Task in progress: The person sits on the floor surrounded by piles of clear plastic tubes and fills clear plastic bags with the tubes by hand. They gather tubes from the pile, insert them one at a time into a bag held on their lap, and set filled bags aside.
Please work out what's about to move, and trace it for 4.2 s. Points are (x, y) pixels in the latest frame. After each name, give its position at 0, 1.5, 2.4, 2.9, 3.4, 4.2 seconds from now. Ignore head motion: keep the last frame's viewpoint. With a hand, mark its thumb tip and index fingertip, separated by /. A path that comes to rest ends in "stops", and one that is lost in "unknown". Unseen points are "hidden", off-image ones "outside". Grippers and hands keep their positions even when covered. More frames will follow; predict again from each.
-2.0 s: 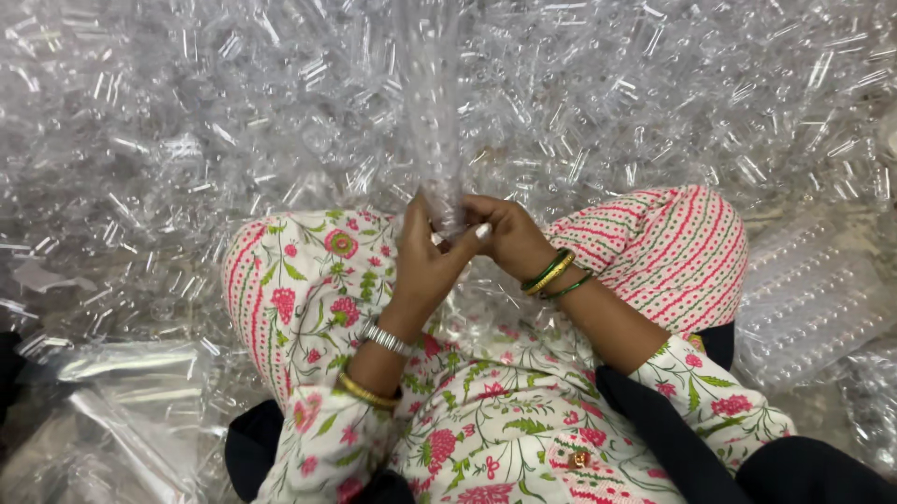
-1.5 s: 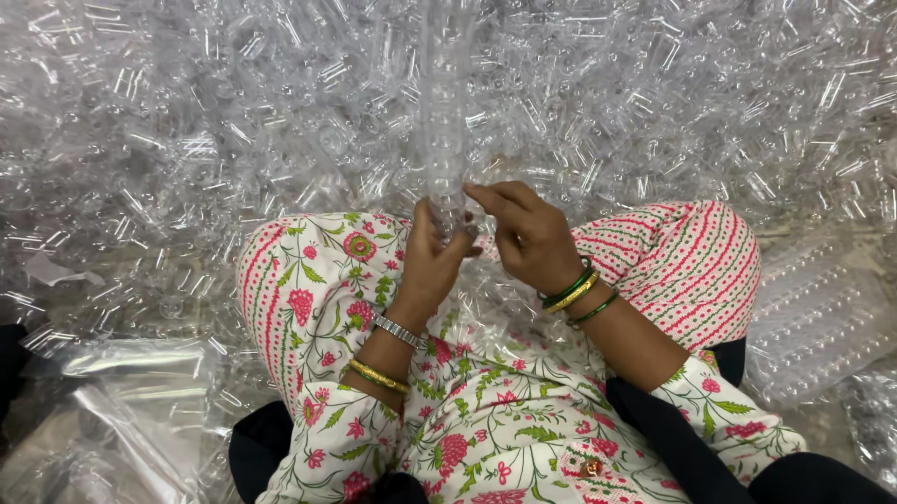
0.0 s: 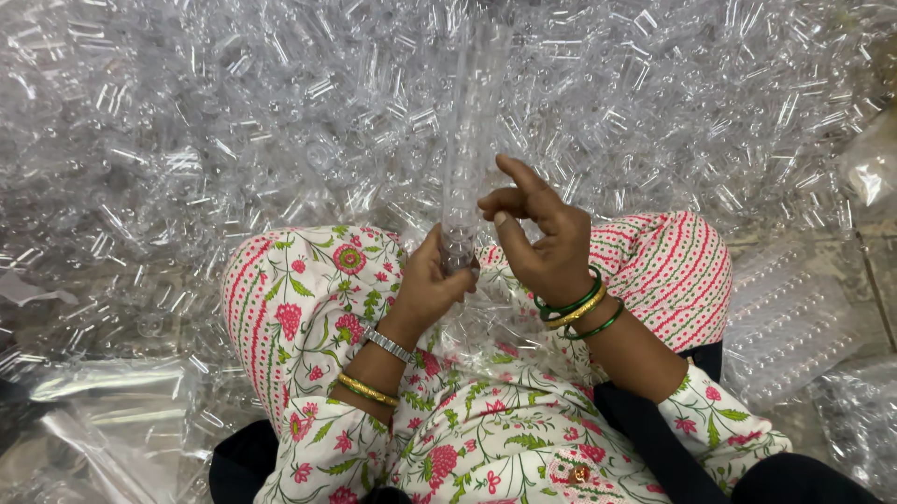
long stack of clear plastic tubes: (472, 147) (533, 135) (427, 190) (426, 181) (456, 180) (459, 144)
left hand: (472, 272)/(468, 233) (473, 255)/(462, 228) (459, 231)/(436, 191) (453, 223)/(426, 194) (473, 235)/(448, 204) (481, 246)/(460, 210)
right hand: (502, 215)/(503, 159) (538, 153)/(549, 111) (522, 177)/(526, 123) (480, 226)/(475, 223) (491, 206)/(489, 182) (550, 144)/(554, 142)

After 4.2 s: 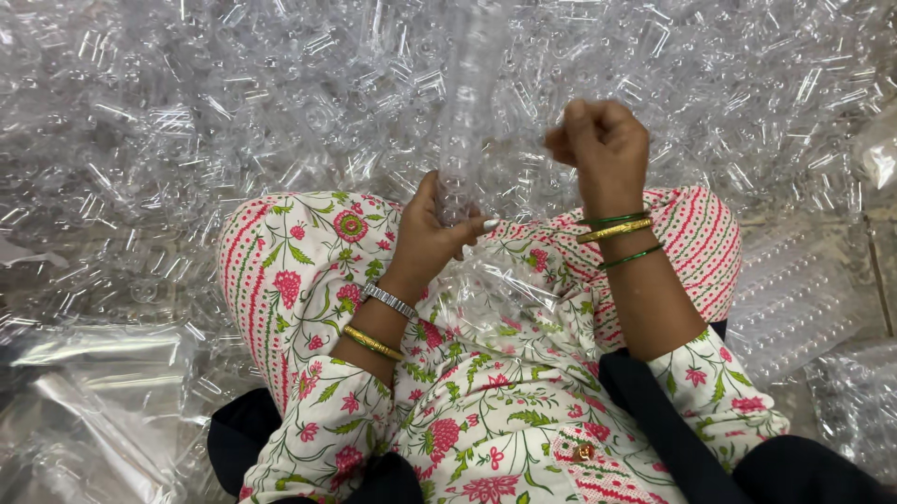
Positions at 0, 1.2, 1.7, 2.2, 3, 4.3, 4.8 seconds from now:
long stack of clear plastic tubes: (465, 112) (482, 113) (492, 130) (505, 148) (483, 143) (469, 257) (474, 263)
clear plastic bag: (491, 298) (491, 298) (491, 298) (491, 298) (491, 298) (497, 278) (506, 297)
left hand: (485, 220)/(464, 181) (483, 230)/(475, 191) (485, 236)/(470, 201) (479, 231)/(457, 187) (511, 188)/(473, 126) (553, 374)/(606, 308) (468, 414)/(505, 379)
right hand: (561, 114)/(565, 112) (510, 192)/(505, 136) (540, 165)/(531, 121) (585, 122)/(602, 73) (514, 206)/(536, 124) (597, 361)/(580, 317) (548, 388)/(516, 342)

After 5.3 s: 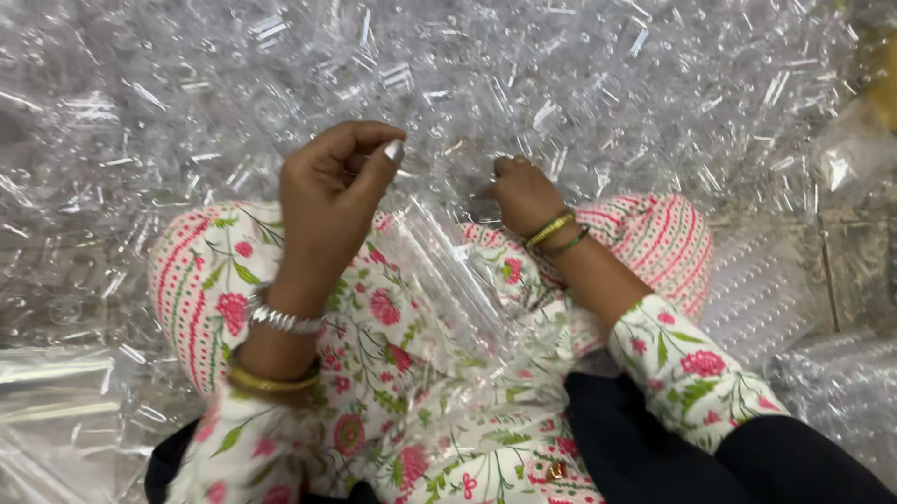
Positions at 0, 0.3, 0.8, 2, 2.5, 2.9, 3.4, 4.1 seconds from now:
stack of nested clear plastic tubes: hidden (455, 179) (408, 151) (413, 150) (410, 156) (434, 151) (424, 164) (433, 153)
left hand: (388, 163)/(397, 148) (429, 196)/(424, 153) (419, 161)/(400, 120) (405, 121)/(412, 132) (404, 122)/(411, 139) (415, 126)/(438, 131) (409, 126)/(432, 147) (445, 164)/(423, 142)
right hand: (507, 194)/(481, 194) (470, 195)/(467, 170) (436, 141)/(427, 135) (452, 136)/(461, 106) (439, 165)/(442, 90) (457, 134)/(462, 90) (505, 101)/(499, 63) (461, 143)/(458, 139)

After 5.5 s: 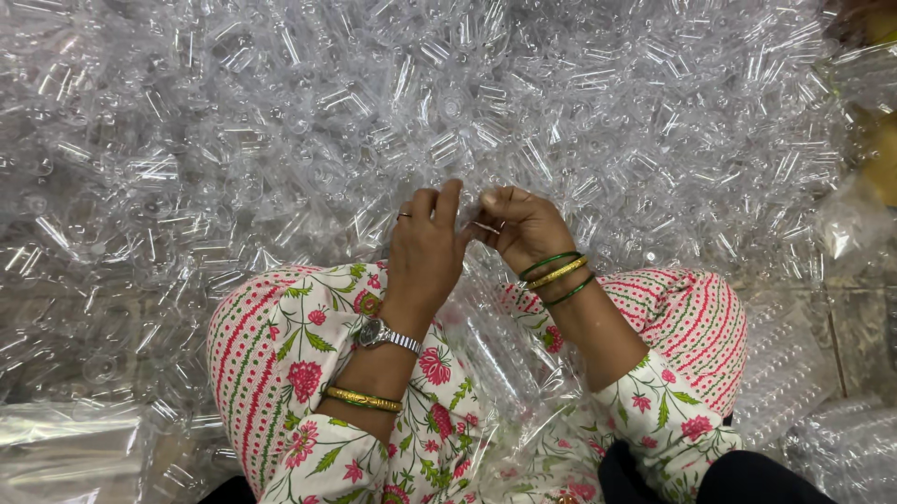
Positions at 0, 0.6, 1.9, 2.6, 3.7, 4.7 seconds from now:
stack of nested clear plastic tubes: (468, 217) (444, 198) (464, 206) (483, 202) (438, 195) (493, 197)
left hand: (469, 232)/(455, 181) (452, 197)/(436, 196) (465, 206)/(471, 179) (479, 218)/(479, 191) (423, 173)/(433, 168) (478, 218)/(483, 186)
right hand: (489, 199)/(484, 201) (481, 179)/(480, 161) (532, 182)/(524, 142) (524, 184)/(502, 161) (475, 191)/(480, 146) (552, 152)/(548, 146)

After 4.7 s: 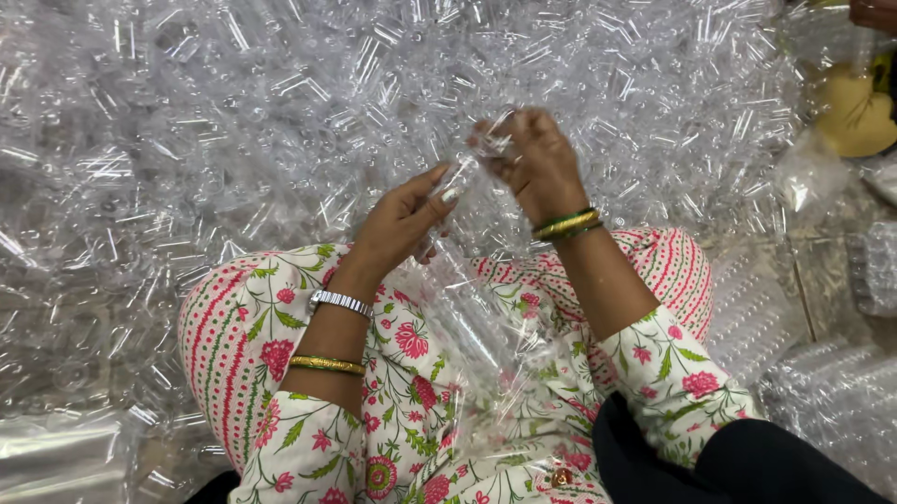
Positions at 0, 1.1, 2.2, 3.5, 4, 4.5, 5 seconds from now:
stack of nested clear plastic tubes: (462, 175) (460, 162) (456, 179) (464, 182) (446, 183) (366, 169) (422, 131)
left hand: (448, 196)/(451, 165) (446, 209)/(428, 146) (440, 200)/(442, 153) (431, 194)/(450, 167) (408, 177)/(435, 184) (321, 152)/(350, 143) (396, 163)/(410, 142)
right hand: (516, 126)/(512, 121) (501, 151)/(497, 131) (492, 157)/(495, 144) (519, 133)/(515, 71) (520, 134)/(530, 89) (421, 256)/(422, 200) (456, 163)/(453, 128)

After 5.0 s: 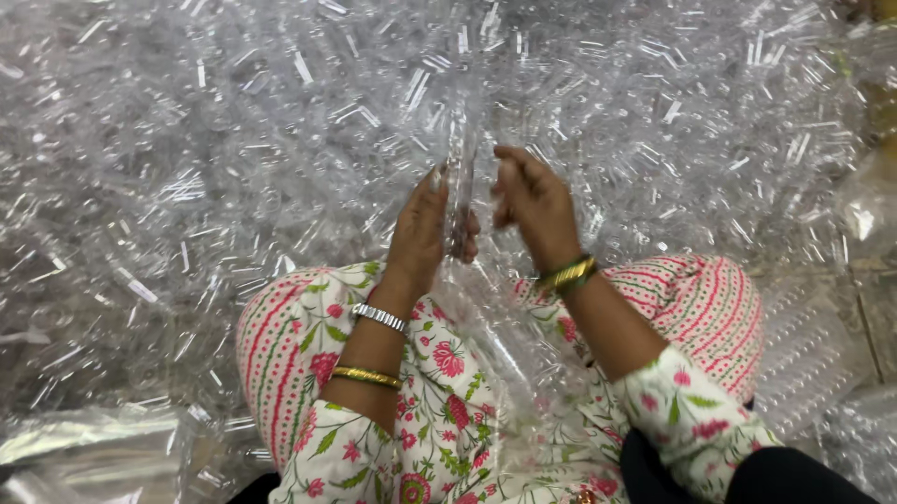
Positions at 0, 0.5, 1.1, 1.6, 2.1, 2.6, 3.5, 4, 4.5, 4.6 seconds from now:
clear plastic bag: (512, 367) (512, 367) (512, 367) (512, 367) (512, 367) (512, 367) (512, 367) (512, 367) (508, 340) (507, 339)
stack of nested clear plastic tubes: (462, 154) (497, 190) (501, 205) (509, 203) (522, 194) (524, 220) (525, 229) (613, 267) (629, 372) (623, 371)
left hand: (437, 185)/(451, 164) (474, 216)/(475, 186) (481, 227)/(483, 180) (482, 232)/(489, 190) (486, 237)/(491, 189) (484, 240)/(502, 207) (482, 243)/(493, 223) (550, 286)/(546, 248) (513, 381)/(500, 346) (509, 403)/(499, 365)
right hand: (494, 185)/(493, 151) (547, 149)/(535, 139) (521, 212)/(532, 197) (562, 187)/(551, 144) (577, 173)/(564, 145) (595, 172)/(573, 144) (596, 192)/(583, 165) (644, 299)/(651, 251) (711, 400)/(715, 352) (708, 405)/(710, 355)

